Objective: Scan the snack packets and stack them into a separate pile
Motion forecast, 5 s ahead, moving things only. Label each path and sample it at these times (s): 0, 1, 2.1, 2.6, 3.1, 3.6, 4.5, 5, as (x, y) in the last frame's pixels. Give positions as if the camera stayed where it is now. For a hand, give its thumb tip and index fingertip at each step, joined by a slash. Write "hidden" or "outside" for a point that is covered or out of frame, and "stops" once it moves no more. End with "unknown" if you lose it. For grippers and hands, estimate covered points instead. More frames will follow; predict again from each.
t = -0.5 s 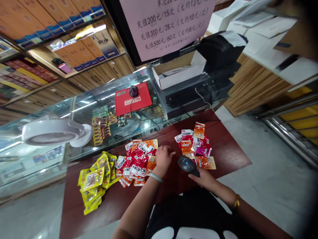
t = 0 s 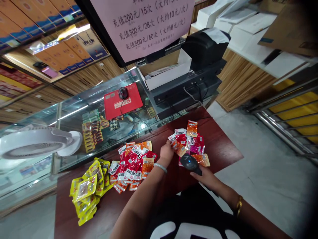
black handheld barcode scanner: (190, 163) (180, 164) (176, 163) (184, 162) (186, 161) (175, 164) (193, 158) (181, 158)
orange snack packet: (178, 147) (157, 159) (162, 154) stops
red snack packet: (172, 139) (172, 139) (157, 158) hidden hidden hidden hidden hidden
red snack packet: (181, 136) (181, 136) (181, 136) (181, 136) (170, 143) (155, 155) (143, 158) (143, 158)
orange snack packet: (192, 128) (192, 128) (192, 128) (192, 128) (192, 128) (192, 128) (192, 128) (169, 143)
left hand: (175, 149)/(171, 144) (160, 148)/(155, 143) (149, 155)/(148, 153) (175, 140)/(169, 131) (170, 146)/(165, 139) (153, 158)/(148, 150) (189, 131)/(186, 129) (163, 143)/(162, 145)
right hand: (191, 172)/(190, 167) (181, 173)/(180, 166) (176, 173)/(176, 167) (185, 171)/(184, 164) (186, 170)/(185, 164) (176, 175)/(174, 166) (193, 167)/(192, 161) (182, 167)/(181, 163)

